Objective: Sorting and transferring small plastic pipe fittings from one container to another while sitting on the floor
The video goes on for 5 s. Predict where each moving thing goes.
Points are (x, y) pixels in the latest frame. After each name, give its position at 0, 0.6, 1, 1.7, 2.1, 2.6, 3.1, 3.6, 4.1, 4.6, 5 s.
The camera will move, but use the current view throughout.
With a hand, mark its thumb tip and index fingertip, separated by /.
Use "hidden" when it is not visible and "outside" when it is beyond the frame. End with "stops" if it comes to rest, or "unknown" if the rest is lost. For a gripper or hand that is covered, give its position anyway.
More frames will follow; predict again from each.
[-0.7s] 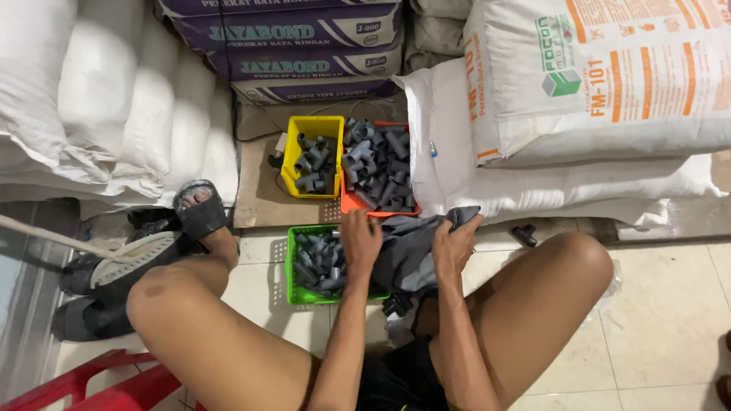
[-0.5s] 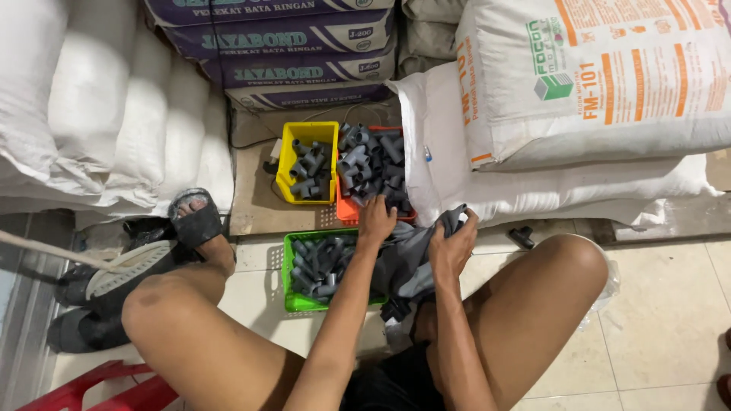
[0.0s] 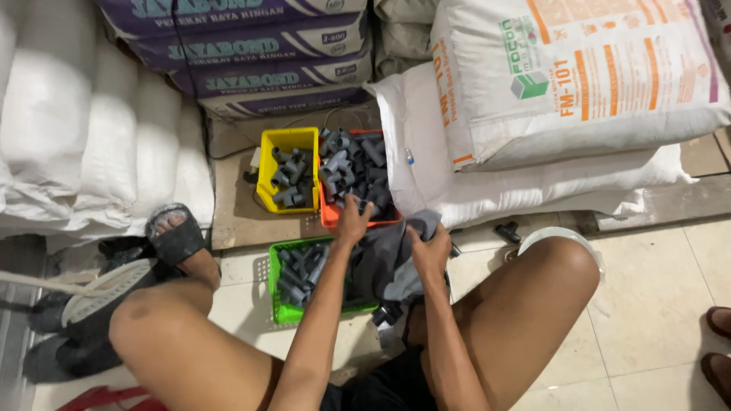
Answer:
dark grey cloth rag: (394, 257) (361, 280) (360, 275) (364, 256) (355, 250) (344, 268) (363, 269) (361, 277) (369, 269) stops
grey plastic tee pipe fitting: (359, 207) (347, 235) (357, 239) (356, 226) (322, 226) hidden hidden hidden hidden hidden (374, 226)
left hand: (368, 205)/(357, 205) (331, 217)/(340, 228) (349, 214)/(355, 226) (336, 213)/(353, 231) (325, 208)/(323, 218) (334, 209)/(342, 216) (354, 211)/(361, 209) (354, 232)/(354, 234) (375, 252)/(378, 222) (358, 218)/(364, 228) (350, 232)/(365, 215)
right hand: (407, 229)/(420, 228) (348, 250)/(343, 235) (350, 256)/(357, 242) (363, 244)/(355, 233) (381, 234)/(375, 212) (358, 263)/(343, 220) (375, 240)/(379, 258) (365, 248)/(375, 254) (397, 228)/(393, 248) (366, 233)/(379, 236) (398, 229)/(385, 236)

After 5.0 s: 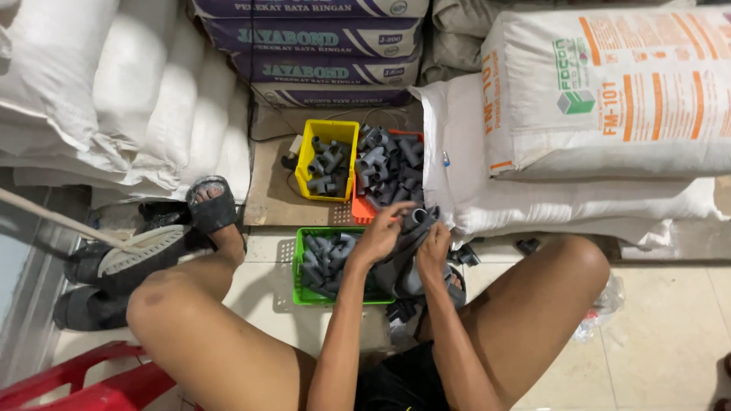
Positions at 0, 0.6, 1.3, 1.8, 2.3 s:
dark grey cloth rag: (404, 253) (399, 258) (396, 258) (389, 268) (394, 266)
grey plastic tee pipe fitting: (417, 217) (418, 225) (403, 226) (390, 226) (395, 223)
left hand: (396, 218)/(412, 204) (409, 225)/(415, 210) (412, 200)/(407, 202) (395, 197)/(406, 205) (394, 200)/(390, 203)
right hand: (438, 225)/(423, 230) (422, 219)/(420, 215) (417, 223)/(401, 236) (395, 234)/(393, 226) (415, 227)/(409, 242)

